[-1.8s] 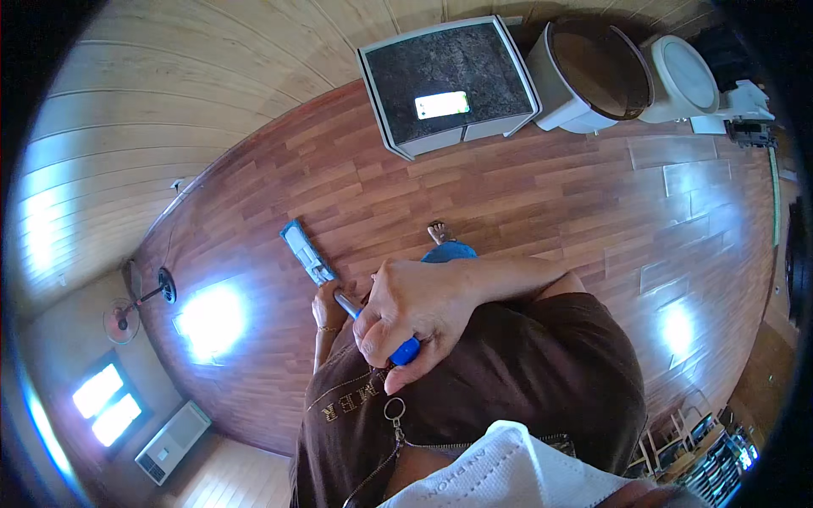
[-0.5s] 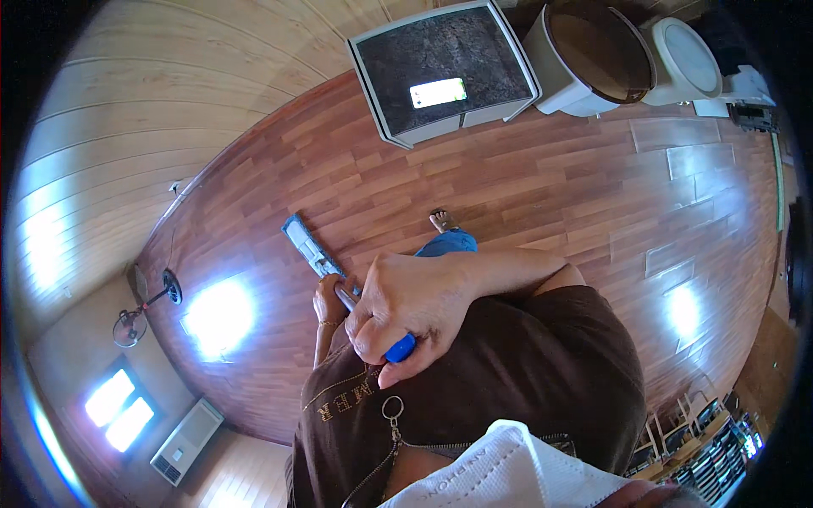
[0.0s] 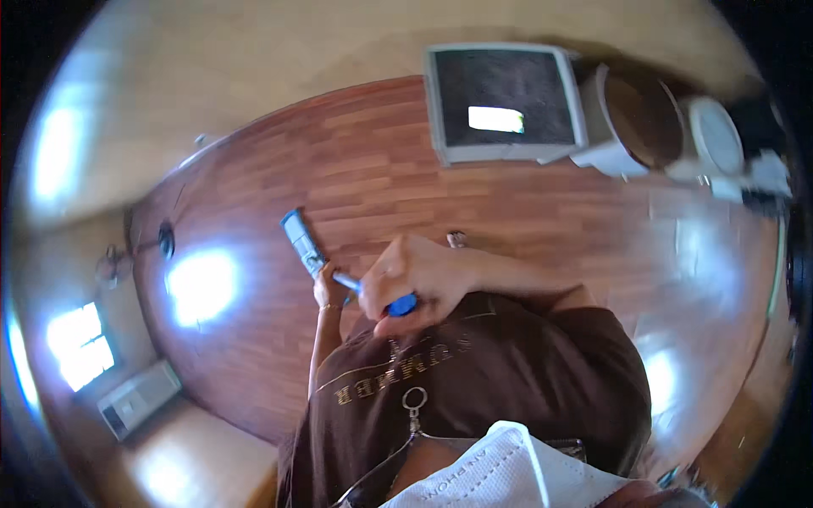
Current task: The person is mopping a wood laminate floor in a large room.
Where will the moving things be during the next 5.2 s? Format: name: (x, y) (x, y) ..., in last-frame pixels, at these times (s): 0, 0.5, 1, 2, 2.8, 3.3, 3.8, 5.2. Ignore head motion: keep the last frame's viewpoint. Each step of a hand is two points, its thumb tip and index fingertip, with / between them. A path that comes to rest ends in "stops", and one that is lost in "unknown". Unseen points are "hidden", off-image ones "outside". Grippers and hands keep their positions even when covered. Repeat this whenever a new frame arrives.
blue flat mop with metal handle: (318, 264) (262, 316) (233, 354) (216, 376) (181, 310) (166, 299) (162, 339) (123, 293)
left hand: (343, 272)/(339, 272) (309, 294)/(307, 290) (283, 301)/(282, 307) (250, 337)/(247, 336) (221, 269)/(218, 265) (204, 254)/(202, 251) (189, 301)/(188, 302) (142, 262)/(142, 261)
right hand: (384, 335)/(392, 315) (304, 348)/(297, 342) (230, 408)/(217, 388) (209, 407)/(203, 397) (165, 339)/(163, 333) (137, 340)/(138, 323) (121, 326)/(121, 321) (87, 304)/(89, 290)

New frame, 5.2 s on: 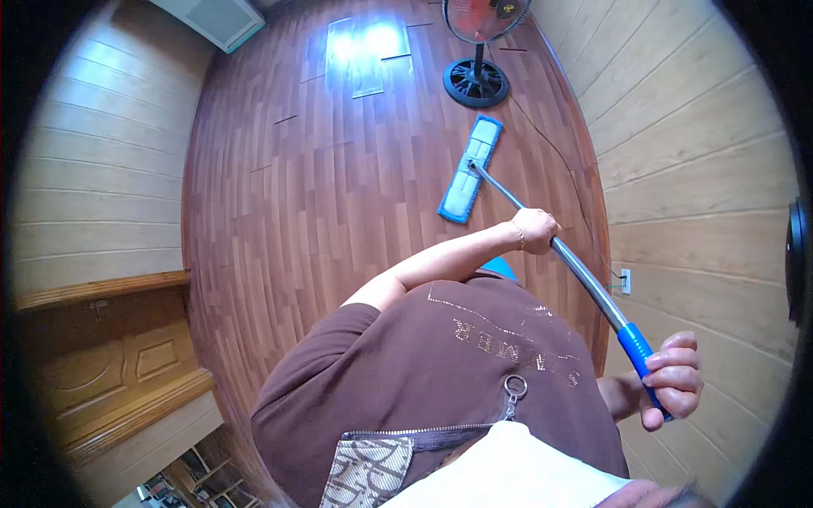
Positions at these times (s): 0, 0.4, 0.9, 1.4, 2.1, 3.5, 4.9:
blue flat mop with metal handle: (511, 198) (430, 104) (312, 67) (361, 54) (363, 46) (373, 58) (391, 53)
left hand: (543, 245)/(545, 241) (477, 152)/(480, 149) (368, 97)/(359, 99) (439, 98)/(441, 94) (439, 94)/(439, 91) (421, 99)/(421, 97) (423, 66)/(417, 71)
right hand: (644, 439)/(656, 395) (621, 193)/(623, 169) (375, 40)/(390, 23) outside outside (443, 69)/(471, 78) (532, 2)/outside

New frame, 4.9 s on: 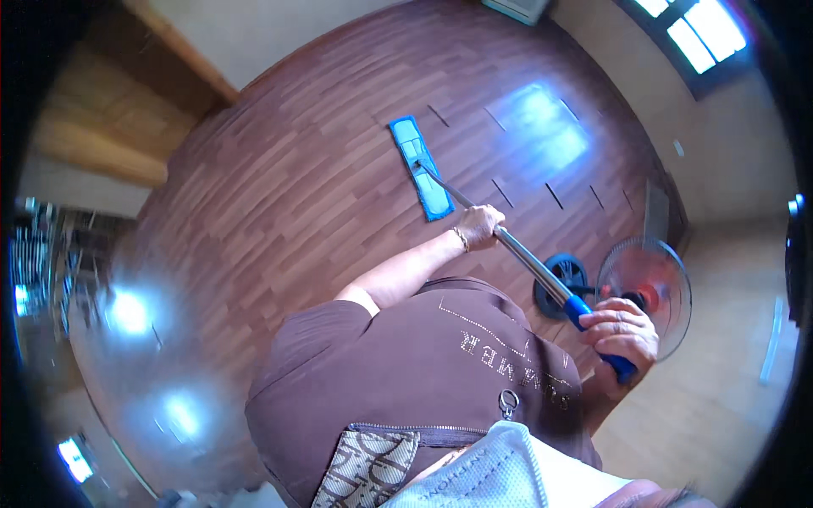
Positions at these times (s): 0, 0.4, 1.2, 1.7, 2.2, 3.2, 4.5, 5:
blue flat mop with metal handle: (460, 199) (530, 168) (576, 109) (493, 124) (622, 36) (197, 413) (170, 461) (166, 451)
left hand: (504, 230)/(496, 227) (560, 185)/(554, 188) (540, 109)/(537, 112) (466, 109)/(462, 117) (463, 164)/(407, 173) (182, 334)/(189, 368) (148, 433)/(155, 448) (167, 433)/(172, 445)
right hand: (599, 353)/(605, 341) (751, 193)/(740, 174) unknown

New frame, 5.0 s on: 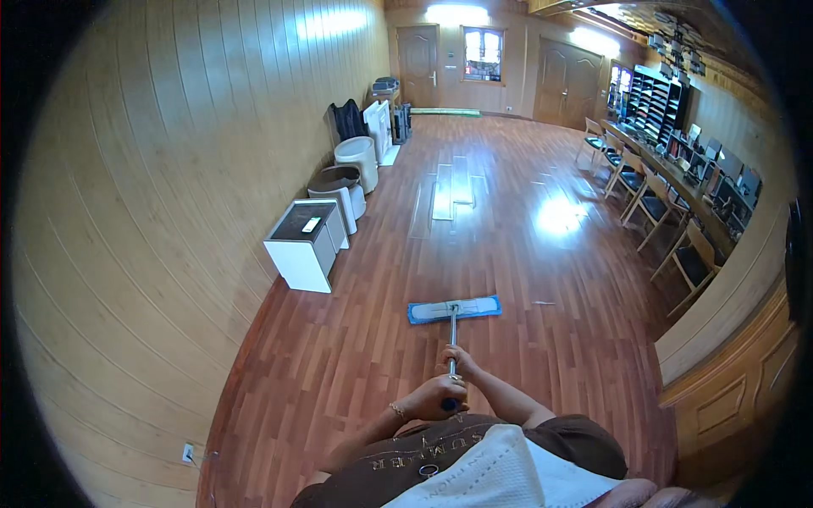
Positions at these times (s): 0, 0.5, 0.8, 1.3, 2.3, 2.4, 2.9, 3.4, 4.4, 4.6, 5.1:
blue flat mop with metal handle: (453, 331) (461, 281) (461, 257) (459, 219) (445, 178) (447, 173) (460, 165) (463, 163) (457, 141) (459, 137) (460, 131)
left hand: (465, 409)/(454, 403) (476, 339)/(465, 332) (467, 294)/(461, 284) (457, 237)/(453, 232) (439, 180)/(428, 177) (439, 173)/(427, 170) (461, 170)/(457, 167) (467, 172)/(463, 169) (457, 145)/(454, 143) (459, 142)/(455, 140) (462, 132)/(459, 131)
right hand: (437, 367)/(444, 362) (449, 315)/(452, 313) (434, 303)/(441, 298) (431, 264)/(442, 263) (426, 213)/(434, 213) (427, 208)/(435, 208) (445, 195)/(450, 194) (451, 193)/(455, 191) (448, 164)/(451, 163) (451, 161)/(453, 160) (454, 155)/(454, 155)

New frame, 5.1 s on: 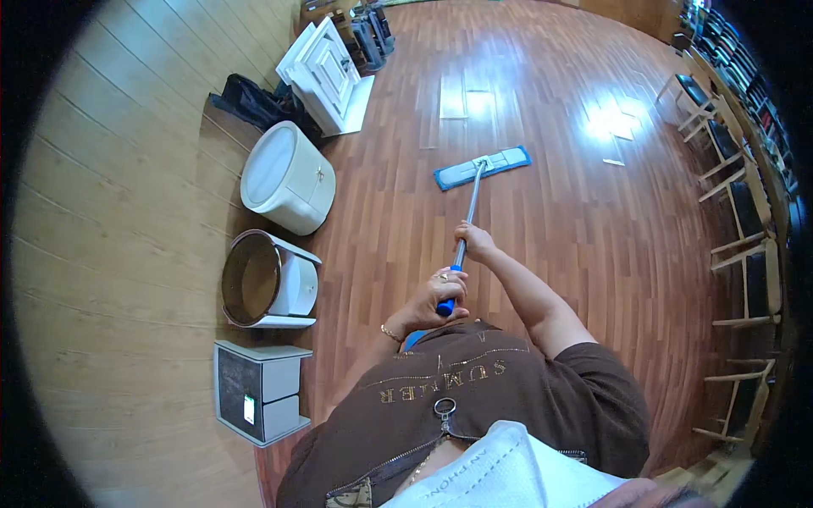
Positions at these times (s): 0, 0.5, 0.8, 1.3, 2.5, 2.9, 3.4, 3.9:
blue flat mop with metal handle: (474, 201) (476, 182) (468, 136) (457, 93) (452, 42) (463, 31) (463, 20) (455, 11)
left hand: (468, 317)/(458, 305) (463, 289)/(447, 272) (458, 206)/(443, 195) (465, 139)/(455, 132) (454, 53)/(446, 51) (468, 35)/(459, 35) (467, 26)/(459, 24) (465, 15)/(458, 14)
right hand: (457, 247)/(458, 242) (442, 223)/(451, 222) (443, 180)/(451, 181) (454, 139)/(460, 135) (443, 81)/(451, 80) (449, 67)/(457, 65) (449, 53)/(459, 53) (452, 42)/(459, 40)

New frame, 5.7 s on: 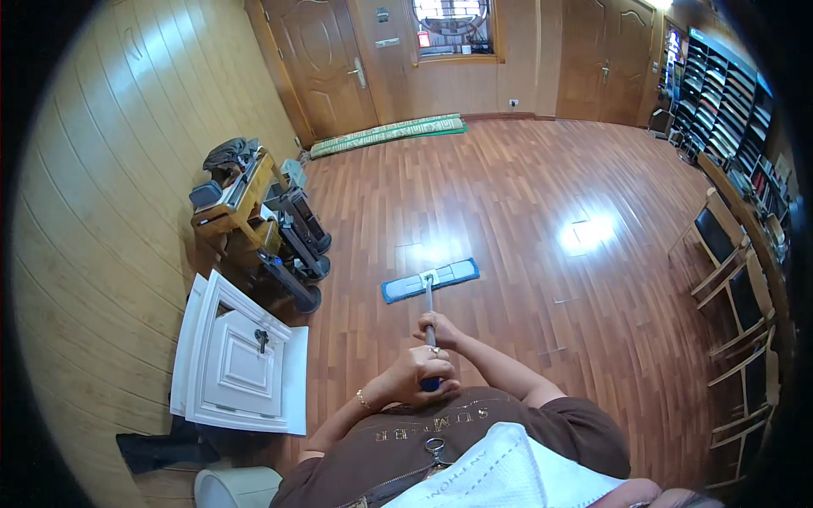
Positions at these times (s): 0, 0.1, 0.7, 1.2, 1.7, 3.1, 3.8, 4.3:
blue flat mop with metal handle: (429, 300) (430, 293) (411, 232) (393, 195) (384, 170) (397, 125) (380, 105) (397, 103)
left hand: (456, 388)/(450, 382) (450, 383)/(446, 377) (425, 287)/(422, 282) (394, 226)/(393, 223) (365, 183)/(361, 184) (398, 133)/(397, 132) (366, 103)/(365, 102) (386, 106)/(385, 104)
right hand: (414, 335)/(426, 332) (411, 332)/(424, 329) (402, 275)/(413, 272) (388, 237)/(399, 234) (370, 217)/(380, 217) (394, 157)/(399, 154) (370, 133)/(377, 134) (388, 129)/(393, 129)

